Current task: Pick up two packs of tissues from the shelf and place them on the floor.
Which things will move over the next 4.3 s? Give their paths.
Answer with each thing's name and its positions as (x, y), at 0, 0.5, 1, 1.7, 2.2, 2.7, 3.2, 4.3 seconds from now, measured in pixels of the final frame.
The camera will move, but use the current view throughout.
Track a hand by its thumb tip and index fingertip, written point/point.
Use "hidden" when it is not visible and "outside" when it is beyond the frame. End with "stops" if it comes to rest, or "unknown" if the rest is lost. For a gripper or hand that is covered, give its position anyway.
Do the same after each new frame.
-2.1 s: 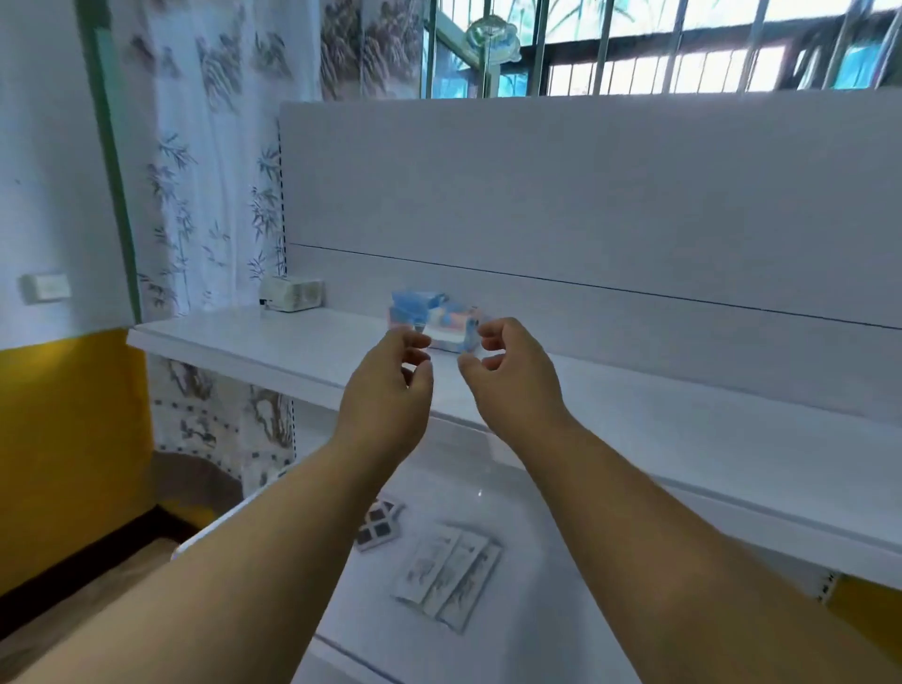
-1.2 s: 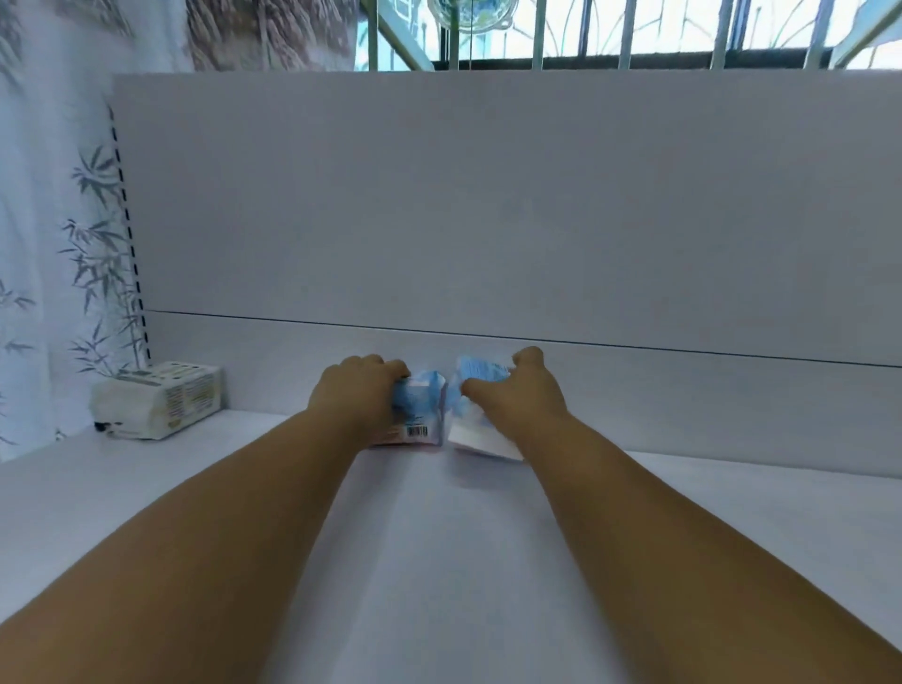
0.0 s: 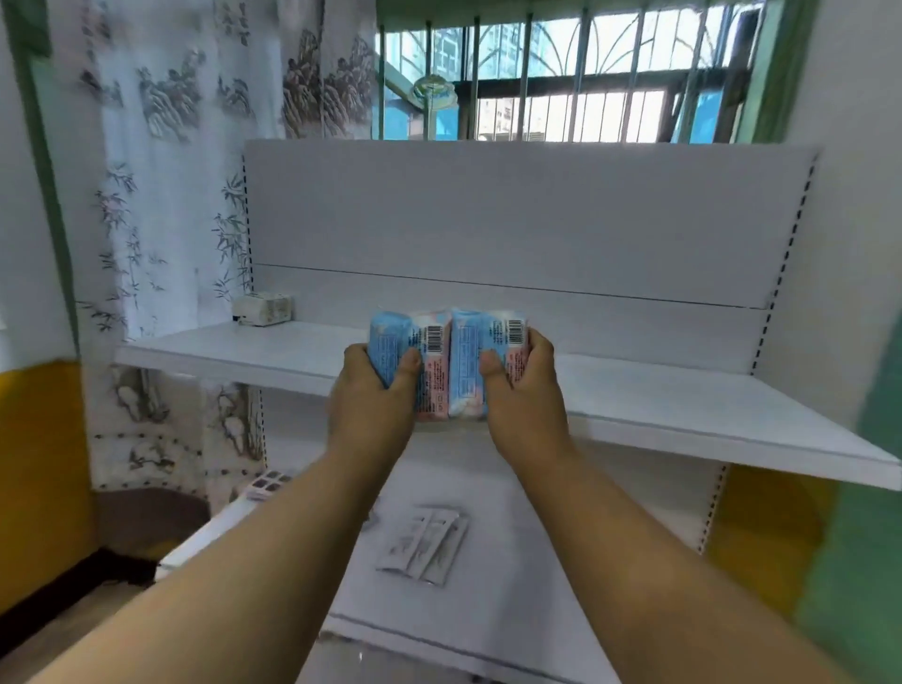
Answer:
blue and pink tissue pack: (410, 364) outside outside outside outside stops
blue and pink tissue pack: (488, 362) outside outside outside outside stops
left hand: (409, 347)/(392, 353) outside outside outside unknown
right hand: (488, 352)/(514, 327) outside outside outside unknown

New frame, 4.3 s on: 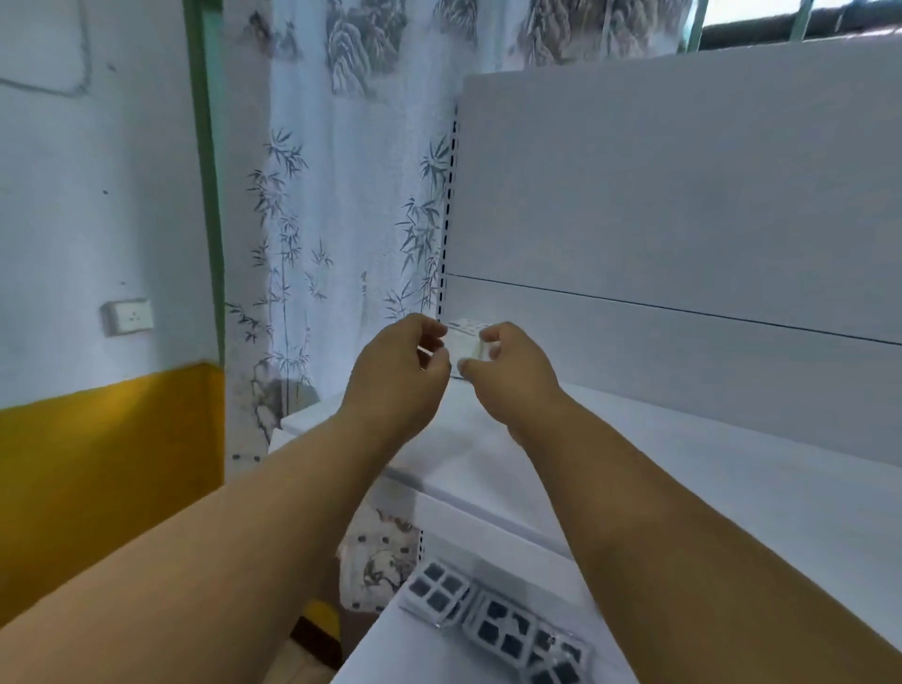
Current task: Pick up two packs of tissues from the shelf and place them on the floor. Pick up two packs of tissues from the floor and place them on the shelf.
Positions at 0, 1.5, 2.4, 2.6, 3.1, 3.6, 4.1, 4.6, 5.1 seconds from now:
white tissue pack with black print: (464, 346) outside hidden hidden hidden hidden hidden hidden hidden
left hand: (440, 344)/(443, 328) outside unknown
right hand: (461, 361)/(479, 333) outside unknown

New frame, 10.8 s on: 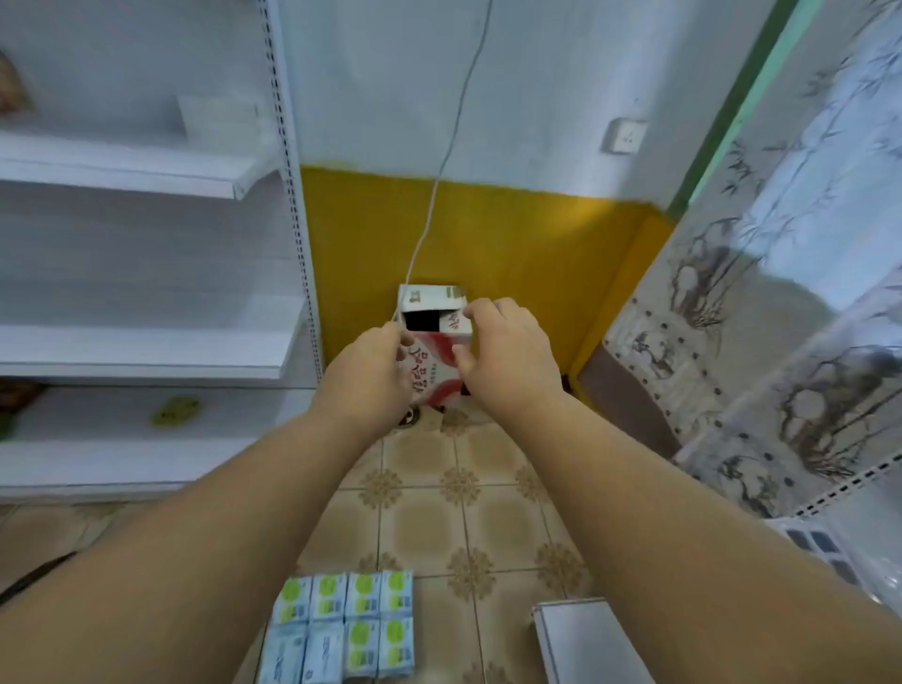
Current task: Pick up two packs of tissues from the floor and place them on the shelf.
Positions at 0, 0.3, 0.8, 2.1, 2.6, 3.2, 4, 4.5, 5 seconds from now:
light blue tissue pack with green circles: (283, 654) (283, 654) (283, 654) (280, 580) (347, 372) (645, 330) outside outside outside
light blue tissue pack with green circles: (324, 652) (324, 652) (324, 652) (328, 561) (390, 362) (745, 358) outside hidden hidden
left hand: (406, 361)/(413, 338) (307, 463)/(314, 448) (282, 587)/(288, 571) (272, 572)/(262, 570) (364, 371)/(373, 372) (661, 310)/(676, 325) outside outside outside
right hand: (458, 343)/(468, 316) (347, 451)/(354, 430) (311, 580)/(317, 562) (340, 531)/(349, 531) (425, 348)/(420, 366) (699, 349)/(757, 353) outside unknown

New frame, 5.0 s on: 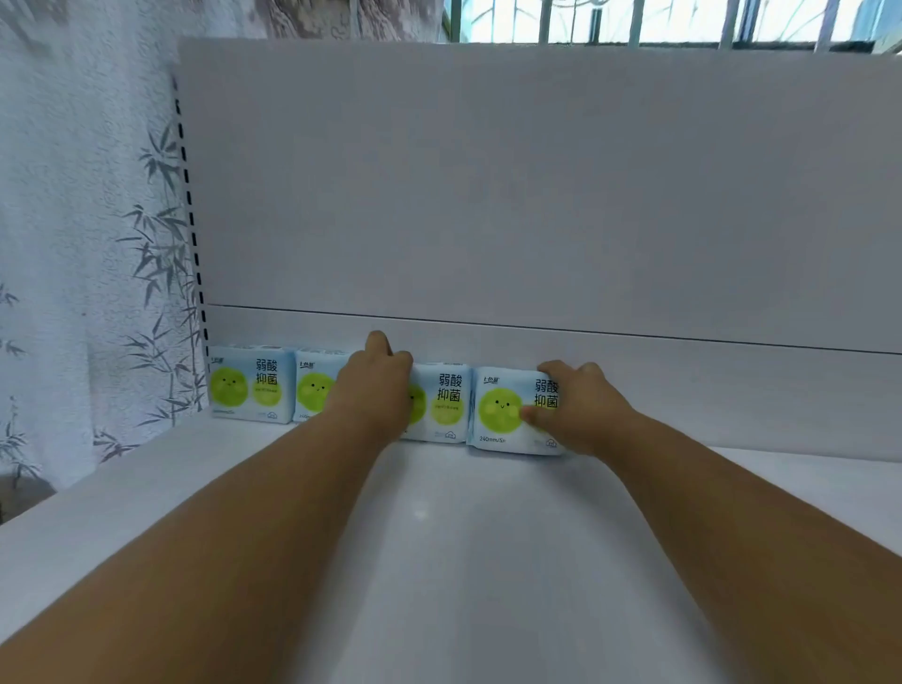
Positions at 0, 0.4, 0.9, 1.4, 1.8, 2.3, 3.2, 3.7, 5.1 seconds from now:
left hand: (407, 393)/(402, 366) (430, 405)/(415, 357) (221, 545)/(213, 438) unknown
right hand: (528, 408)/(538, 369) (513, 406)/(548, 368) (274, 500)/(326, 413) unknown

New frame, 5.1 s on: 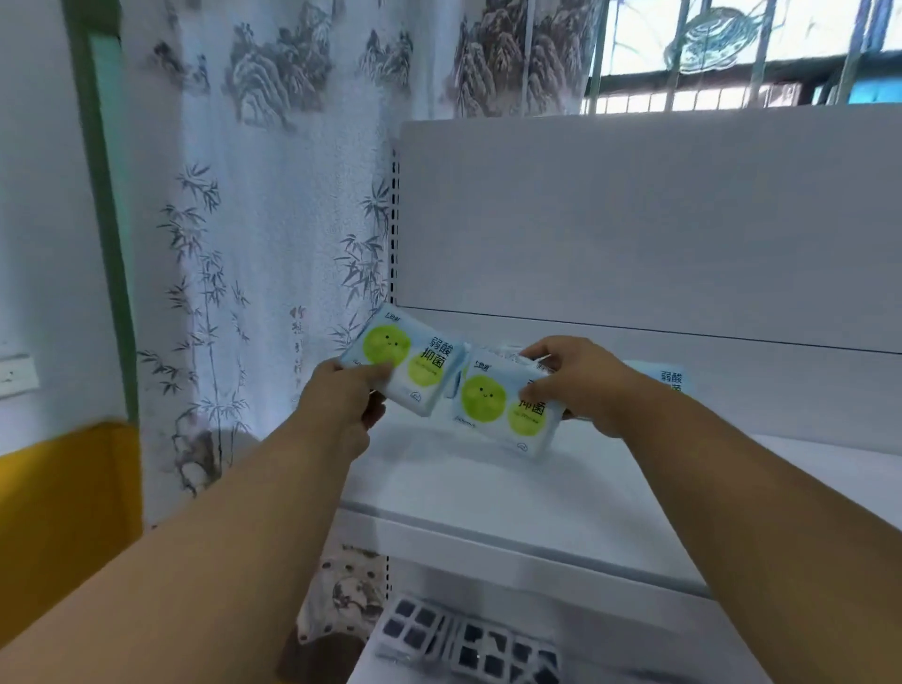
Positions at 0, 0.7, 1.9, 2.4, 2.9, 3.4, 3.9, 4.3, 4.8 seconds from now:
light blue tissue pack with green circles: (403, 358) (423, 371) (405, 383) stops
light blue tissue pack with green circles: (506, 401) (494, 379) (481, 394) stops
light blue tissue pack with green circles: outside outside outside outside outside outside outside outside (9, 622)
light blue tissue pack with green circles: outside outside outside outside outside outside outside outside (158, 663)
left hand: (393, 367)/(374, 358) (400, 378)/(387, 376) (181, 537)/(176, 481) unknown
right hand: (524, 399)/(519, 367) (498, 364)/(500, 349) (217, 513)/(225, 443) outside outside outside outside outside outside/(244, 624)

